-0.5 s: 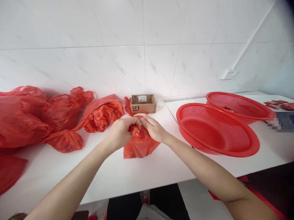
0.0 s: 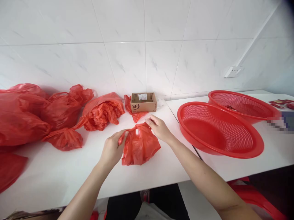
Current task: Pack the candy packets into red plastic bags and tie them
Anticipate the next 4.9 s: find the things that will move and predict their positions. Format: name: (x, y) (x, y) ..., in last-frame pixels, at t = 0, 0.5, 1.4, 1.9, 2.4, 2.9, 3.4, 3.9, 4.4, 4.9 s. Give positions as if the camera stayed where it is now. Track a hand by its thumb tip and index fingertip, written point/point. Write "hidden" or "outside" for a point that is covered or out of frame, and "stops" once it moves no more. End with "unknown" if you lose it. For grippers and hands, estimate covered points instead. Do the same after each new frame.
red plastic bag: (140, 145) (137, 145) (138, 143) (138, 144) (144, 142) (143, 142) (136, 148) (138, 144) (132, 144) (55, 150)
left hand: (127, 134)/(132, 133) (125, 136)/(129, 137) (123, 138)/(124, 140) (118, 145)/(119, 152) (138, 136)/(136, 133) (139, 136)/(137, 137) (122, 140)/(126, 145) (110, 136)/(110, 129) (126, 140)/(128, 139) (54, 143)/(56, 144)
right hand: (147, 120)/(149, 125) (140, 132)/(143, 130) (147, 132)/(151, 133) (154, 127)/(156, 131) (147, 135)/(150, 133) (150, 134)/(150, 134) (147, 133)/(154, 136) (151, 129)/(157, 134) (157, 125)/(158, 126) (153, 129)/(155, 128)

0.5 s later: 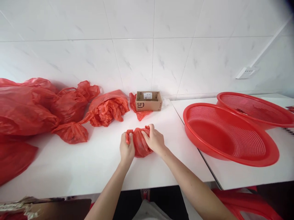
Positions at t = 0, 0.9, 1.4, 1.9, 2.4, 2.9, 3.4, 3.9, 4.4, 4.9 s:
red plastic bag: (141, 143) (142, 141) (142, 142) (147, 141) (147, 141) (140, 146) (142, 143) (137, 142) (63, 142) (68, 143)
left hand: (130, 134)/(133, 135) (126, 135)/(128, 137) (122, 142)/(123, 148) (142, 134)/(140, 131) (143, 134)/(140, 135) (126, 138)/(130, 143) (115, 132)/(115, 126) (130, 137)/(132, 137) (62, 135)/(64, 136) (70, 132)/(73, 130)
right hand: (145, 130)/(148, 129) (151, 131)/(155, 132) (158, 126)/(160, 130) (151, 134)/(154, 132) (153, 133)/(153, 133) (151, 132)/(158, 136) (156, 128)/(161, 134) (162, 125)/(162, 125) (157, 128)/(159, 128) (157, 129)/(159, 128)

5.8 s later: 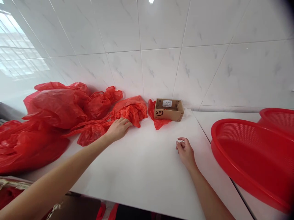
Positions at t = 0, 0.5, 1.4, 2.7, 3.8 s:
red plastic bag: hidden hidden (167, 127) (167, 171) (175, 153)
left hand: (128, 127)/(132, 125) (137, 125)/(139, 126) (144, 123)/(150, 121) (131, 164)/(134, 169) (158, 155)/(159, 151)
right hand: (177, 142)/(178, 141) (151, 138)/(149, 134) (178, 136)/(178, 131) (190, 138)/(184, 132) (196, 137)/(191, 123)

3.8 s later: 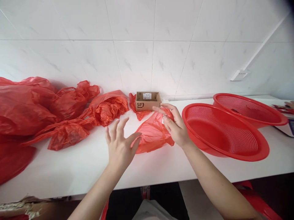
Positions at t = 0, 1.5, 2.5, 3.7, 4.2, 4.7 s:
red plastic bag: (153, 133) (141, 139) (141, 145) hidden (212, 186) (190, 190)
red plastic basket: (249, 110) (249, 110) (249, 110) (257, 86) (225, 104) (187, 131)
left hand: (139, 139)/(140, 137) (123, 143)/(125, 141) (126, 144)/(126, 138) unknown
right hand: (165, 116)/(161, 106) (155, 137)/(151, 133) (169, 147)/(163, 131) (265, 103)/(267, 104) outside/(290, 132) (246, 155)/(241, 152)

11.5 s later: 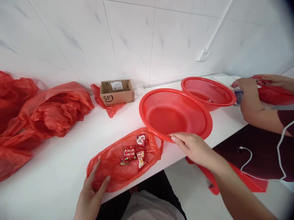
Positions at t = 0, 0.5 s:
red plastic basket: (175, 116) (169, 110)
right hand: (173, 136)/(166, 136) (173, 130)/(172, 130)

